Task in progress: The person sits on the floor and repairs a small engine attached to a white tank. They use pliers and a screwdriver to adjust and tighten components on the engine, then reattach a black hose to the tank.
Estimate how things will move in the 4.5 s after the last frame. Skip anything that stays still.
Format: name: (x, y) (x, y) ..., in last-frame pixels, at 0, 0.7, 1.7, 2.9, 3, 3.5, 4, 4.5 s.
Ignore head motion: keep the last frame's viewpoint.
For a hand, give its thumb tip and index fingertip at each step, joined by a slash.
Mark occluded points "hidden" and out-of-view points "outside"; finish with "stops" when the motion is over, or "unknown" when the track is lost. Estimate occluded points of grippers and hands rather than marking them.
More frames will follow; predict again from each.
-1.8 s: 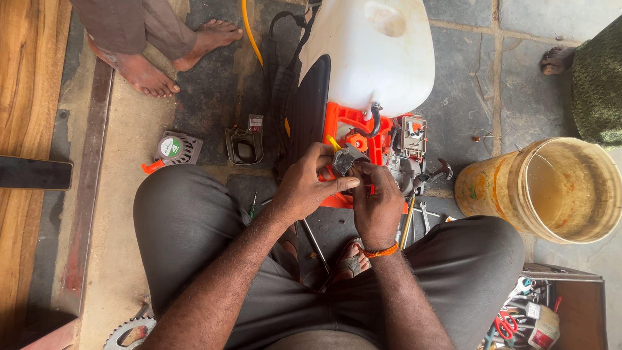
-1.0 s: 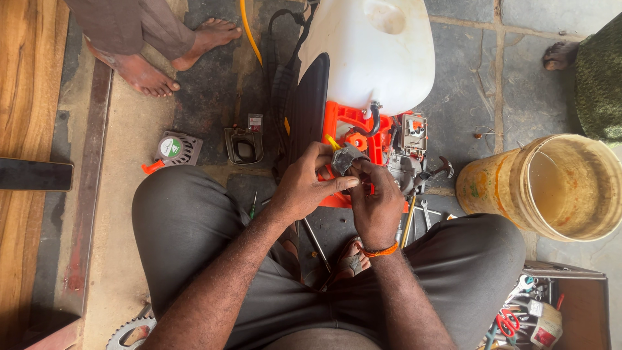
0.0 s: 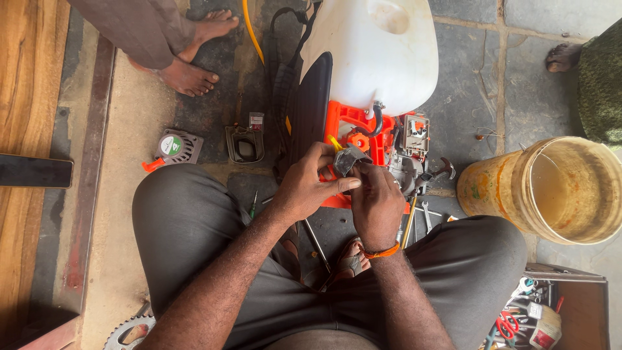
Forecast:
grey throttle control with yellow lever: (349, 159) (350, 158) (348, 159) (354, 165) (354, 165) (371, 162) (386, 167) (364, 182)
left hand: (355, 184)/(336, 152) (356, 181)/(339, 153) (360, 183)/(340, 155) (362, 190)/(343, 157) (361, 190)/(343, 157) (386, 191)/(357, 158) (383, 176)/(356, 129) (361, 194)/(356, 164)
right hand: (355, 177)/(361, 169) (358, 176)/(362, 165) (359, 164)/(356, 168) (361, 180)/(367, 171) (360, 179)/(366, 172) (396, 167)/(376, 171) (388, 189)/(398, 144) (404, 167)/(413, 135)

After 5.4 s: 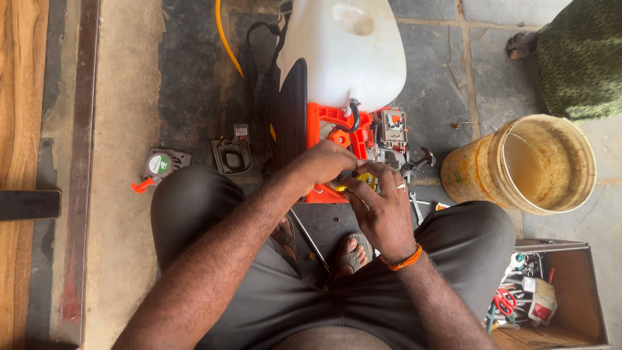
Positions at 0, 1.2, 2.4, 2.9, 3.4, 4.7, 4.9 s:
grey throttle control with yellow lever: (362, 180) (346, 174) (345, 166) (348, 164) (348, 163) (360, 167) (370, 174)
long T-handle socket wrench: (310, 240) (310, 240) (310, 240) (310, 240) hidden (518, 262) (615, 286)
left hand: (358, 163)/(359, 166) (345, 166)/(346, 147) (346, 161)/(343, 142) (351, 160)/(345, 139) (354, 158)/(348, 136) (362, 167)/(357, 143) (373, 172)/(367, 145)
right hand: (348, 197)/(349, 176) (431, 255)/(414, 240) (330, 247)/(332, 233) (308, 253)/(300, 231) (306, 224)/(302, 213) (543, 299)/(527, 291) (610, 291)/(592, 270)

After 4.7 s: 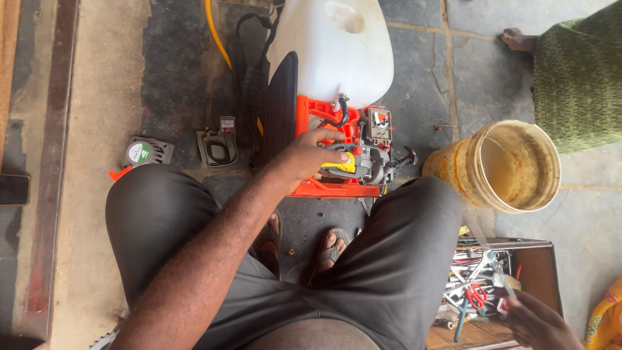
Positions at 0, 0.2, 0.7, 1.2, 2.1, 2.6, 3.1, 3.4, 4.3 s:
grey throttle control with yellow lever: (345, 162) (355, 169) (356, 178) (356, 176) (363, 183) (361, 180) (361, 181) stops
long T-handle socket wrench: (491, 261) (577, 282) (520, 208) (452, 188) (467, 209) (478, 202) (484, 202) (499, 213) (494, 217)
left hand: (347, 162)/(343, 139) (358, 167)/(352, 142) (357, 180)/(350, 153) (358, 177)/(350, 153) (361, 184)/(359, 159) (362, 180)/(360, 158) (360, 184)/(360, 159) (360, 187)/(364, 163) (360, 193)/(362, 162)
right hand: (513, 296)/(499, 288) (572, 287)/(557, 267) outside (578, 213)/(572, 181) (569, 205)/(569, 161) (594, 224)/(591, 175) (589, 195)/(574, 151) (571, 186)/(546, 153) outside/(589, 182)

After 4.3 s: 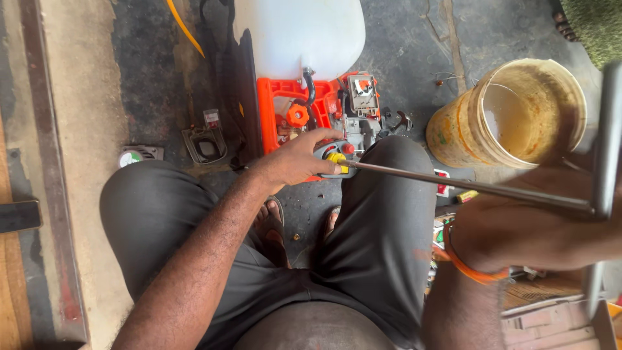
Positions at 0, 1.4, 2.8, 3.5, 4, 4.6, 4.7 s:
long T-handle socket wrench: (471, 186) (446, 209) (457, 178) (428, 220) (408, 224) (406, 232) (395, 228)
left hand: (339, 171)/(342, 136) (331, 171)/(341, 140) (334, 182)/(344, 134) (334, 184)/(333, 131) (334, 190)/(333, 126) (336, 182)/(336, 124) (337, 178)/(334, 124)
right hand: outside/(586, 128) (523, 209)/(493, 217) (571, 236)/(544, 249) (573, 292)/(580, 310) (507, 297)/(528, 313) (497, 281)/(475, 279) (450, 242)/(427, 239)

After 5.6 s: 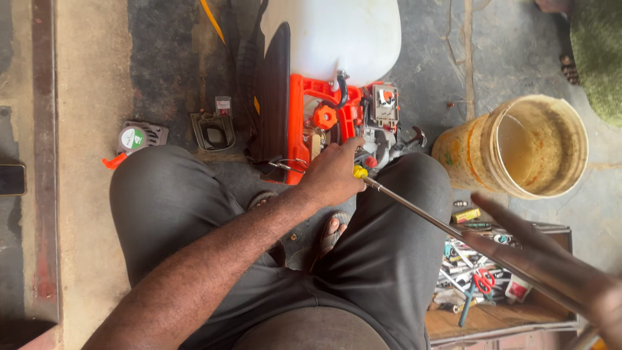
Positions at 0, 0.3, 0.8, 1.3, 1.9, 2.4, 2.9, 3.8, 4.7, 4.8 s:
long T-handle socket wrench: (471, 243) (482, 233) (472, 233) (477, 241) (457, 257) (442, 273) (463, 261) (454, 242) (454, 224) (455, 223)
right hand: outside/(540, 236) outside/(588, 184) outside/(579, 260) (616, 285)/(585, 229) (505, 309)/(509, 275) (490, 331)/(491, 306) (603, 306)/(577, 264) (563, 278)/(578, 246) (542, 266)/(536, 261) (548, 263)/(541, 260)

